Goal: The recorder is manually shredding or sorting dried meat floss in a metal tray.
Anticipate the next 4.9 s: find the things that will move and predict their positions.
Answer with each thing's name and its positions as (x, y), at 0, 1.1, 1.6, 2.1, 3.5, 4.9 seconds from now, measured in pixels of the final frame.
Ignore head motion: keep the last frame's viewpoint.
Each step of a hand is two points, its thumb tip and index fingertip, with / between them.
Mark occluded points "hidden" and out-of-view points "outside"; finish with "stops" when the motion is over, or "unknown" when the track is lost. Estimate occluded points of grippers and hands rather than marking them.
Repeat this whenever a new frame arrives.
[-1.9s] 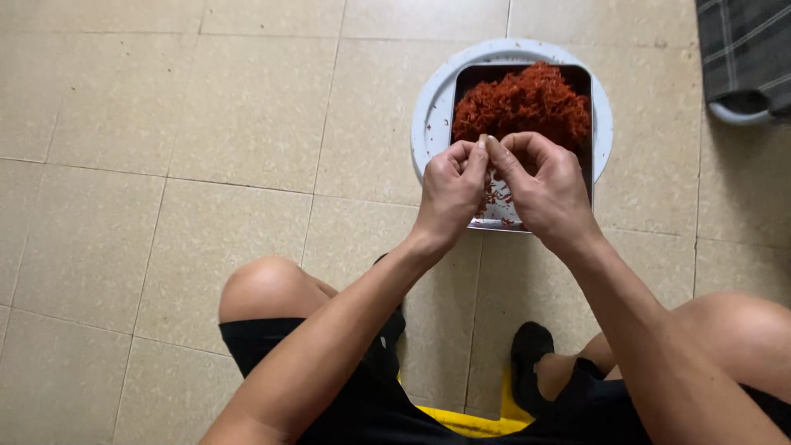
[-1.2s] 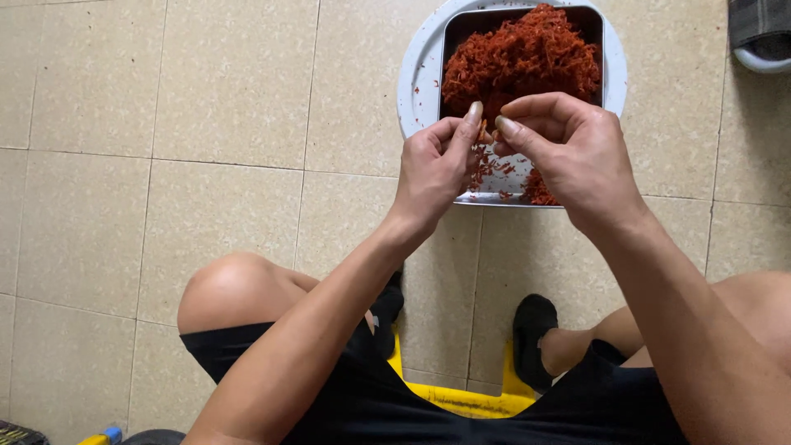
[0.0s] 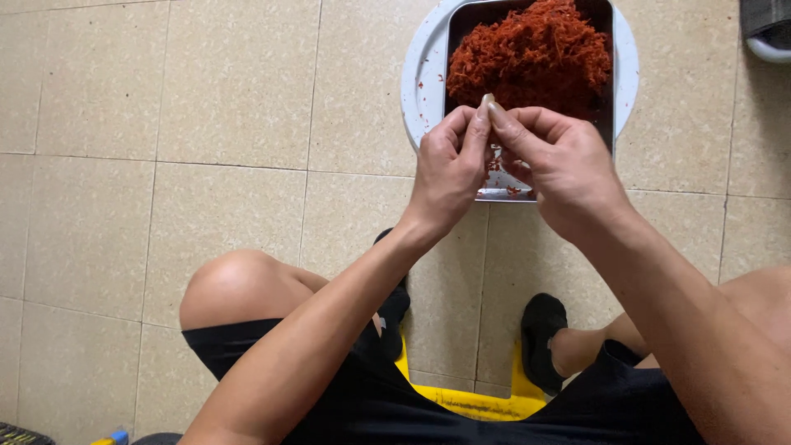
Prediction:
small piece of red dried meat: (488, 106) (473, 120) (481, 108) (490, 95) (473, 111) hidden
left hand: (491, 111)/(502, 136) (472, 107)/(479, 139) (483, 101)/(494, 130) (492, 98)/(499, 115) (464, 92)/(475, 115) (481, 95)/(489, 115)
right hand: (500, 115)/(491, 129) (480, 126)/(480, 116) (500, 102)/(501, 111) (506, 99)/(488, 109) (489, 110)/(486, 120) (495, 96)/(486, 103)

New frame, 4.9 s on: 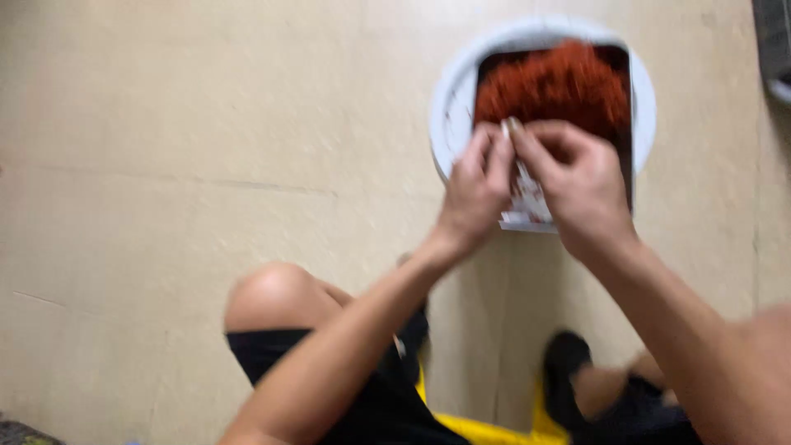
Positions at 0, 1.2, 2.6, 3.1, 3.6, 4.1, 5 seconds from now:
left hand: (506, 133)/(513, 151) (499, 148)/(508, 170) (520, 133)/(524, 156) (509, 141)/(521, 163) (521, 141)/(529, 162) (508, 145)/(519, 162) (519, 144)/(525, 166)
right hand: (519, 135)/(511, 140) (509, 153)/(508, 161) (532, 139)/(532, 148) (522, 150)/(531, 150) (530, 141)/(530, 157) (516, 156)/(520, 166) (529, 148)/(527, 157)

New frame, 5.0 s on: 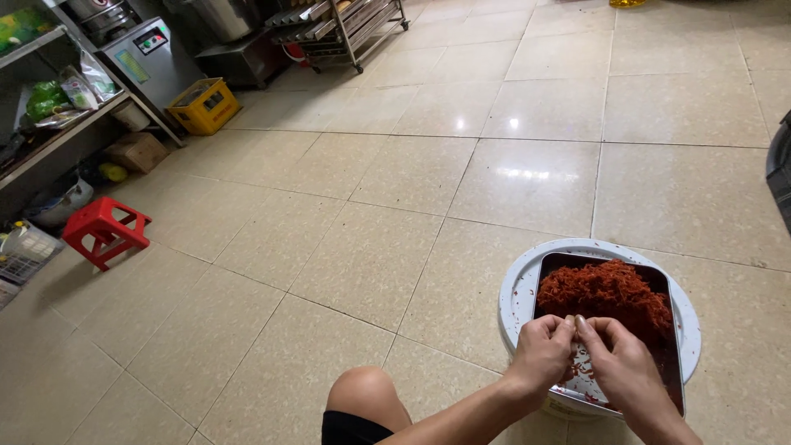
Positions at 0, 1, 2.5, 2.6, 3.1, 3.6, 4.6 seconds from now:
small piece of red dried meat: hidden hidden hidden hidden (585, 318) (580, 320) (559, 318)
left hand: (573, 316)/(577, 336) (571, 312)/(583, 335) (579, 314)/(587, 326) (581, 312)/(591, 325) (577, 320)/(584, 320) (573, 319)/(584, 323) (552, 316)/(548, 325)
right hand: (581, 322)/(580, 331) (583, 317)/(576, 328) (591, 313)/(577, 321) (590, 313)/(576, 320) (594, 315)/(588, 322) (588, 312)/(584, 320) (564, 319)/(574, 329)

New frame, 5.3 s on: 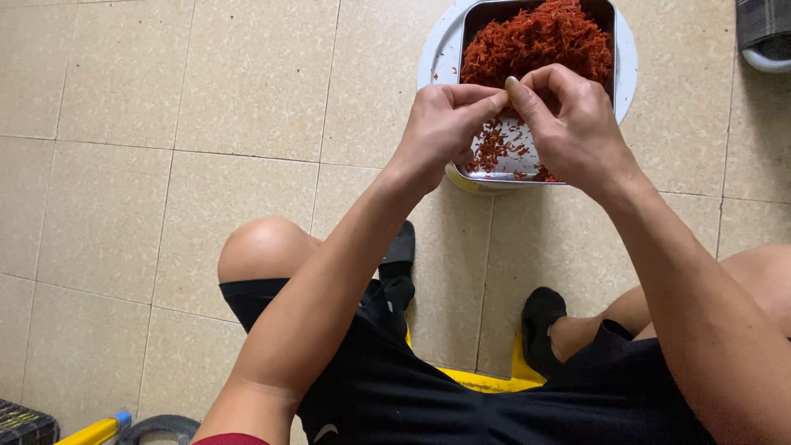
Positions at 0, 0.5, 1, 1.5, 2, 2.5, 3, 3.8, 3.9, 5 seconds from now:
small piece of red dried meat: (508, 96) (491, 91) hidden hidden hidden hidden hidden hidden hidden hidden
small piece of red dried meat: hidden hidden hidden hidden (498, 119) (504, 114) (503, 110) (504, 100) stops
left hand: (501, 96)/(509, 98) (485, 89)/(494, 92) (463, 137)/(465, 150) (467, 141)/(461, 145) (498, 128)/(497, 126) (498, 117)/(498, 111) (499, 111)/(501, 109) (504, 101)/(506, 95) stops
right hand: (513, 91)/(514, 96) (518, 89)/(525, 93) (503, 151)/(499, 142) (503, 159)/(504, 159) (508, 123)/(511, 115) (511, 116)/(515, 109) (511, 108)/(515, 105) (509, 97)/(510, 101) (511, 95)/(511, 97) (510, 95)/(510, 104)

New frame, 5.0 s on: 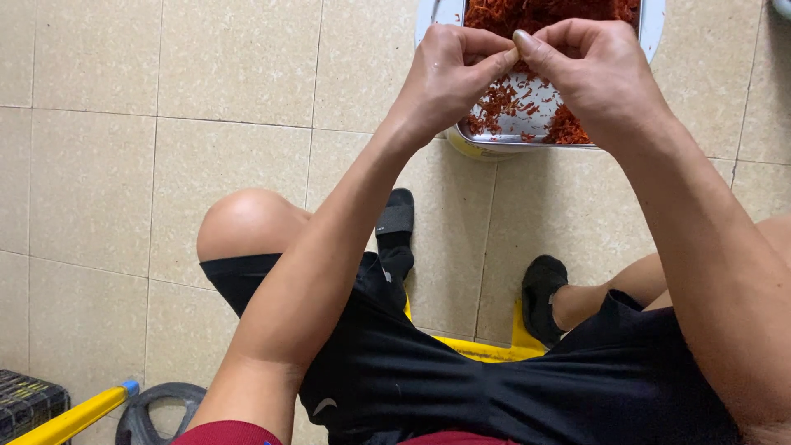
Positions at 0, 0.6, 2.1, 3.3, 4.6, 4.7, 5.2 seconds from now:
small piece of red dried meat: (517, 48) (520, 41) (520, 48) (498, 53) (507, 53) (508, 51) (493, 68)
left hand: (513, 54)/(517, 46) (516, 46)/(526, 37) (518, 53)/(520, 43) (491, 56)/(493, 50) (495, 51)/(512, 59) (496, 47)/(513, 61) (491, 65)/(493, 66)
right hand: (521, 42)/(520, 53) (535, 29)/(526, 39) (525, 30)/(515, 44) (513, 62)/(519, 53) (517, 36)/(509, 51) (516, 34)/(508, 49) (507, 78)/(514, 73)

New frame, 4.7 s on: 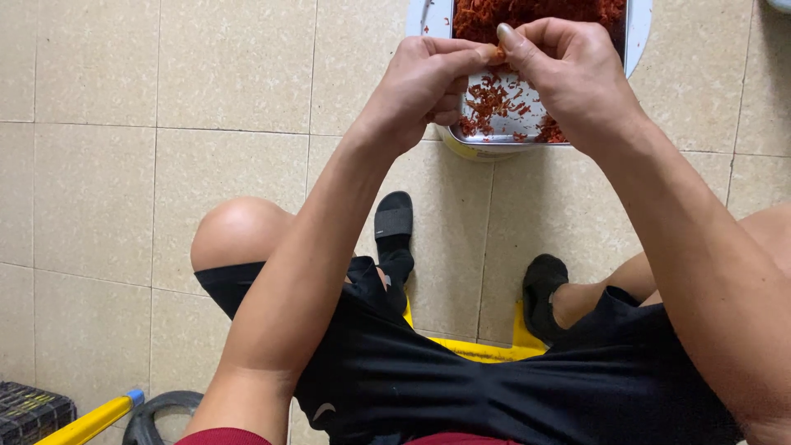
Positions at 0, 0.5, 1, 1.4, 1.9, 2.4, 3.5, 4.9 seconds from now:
small piece of red dried meat: (498, 53) (485, 71) hidden hidden hidden hidden hidden hidden
left hand: (485, 50)/(503, 63) (482, 67)/(484, 68) (471, 99)/(467, 101) (493, 94)/(495, 91) (484, 85)/(486, 80) (485, 88)/(488, 87) (475, 90)/(472, 91) (498, 92)/(496, 102)
right hand: (505, 36)/(498, 52) (498, 80)/(505, 75) (533, 112)/(522, 105) (506, 93)/(509, 62) (523, 74)/(523, 49) (511, 56)/(524, 65) (498, 80)/(512, 77) (495, 64)/(499, 82)

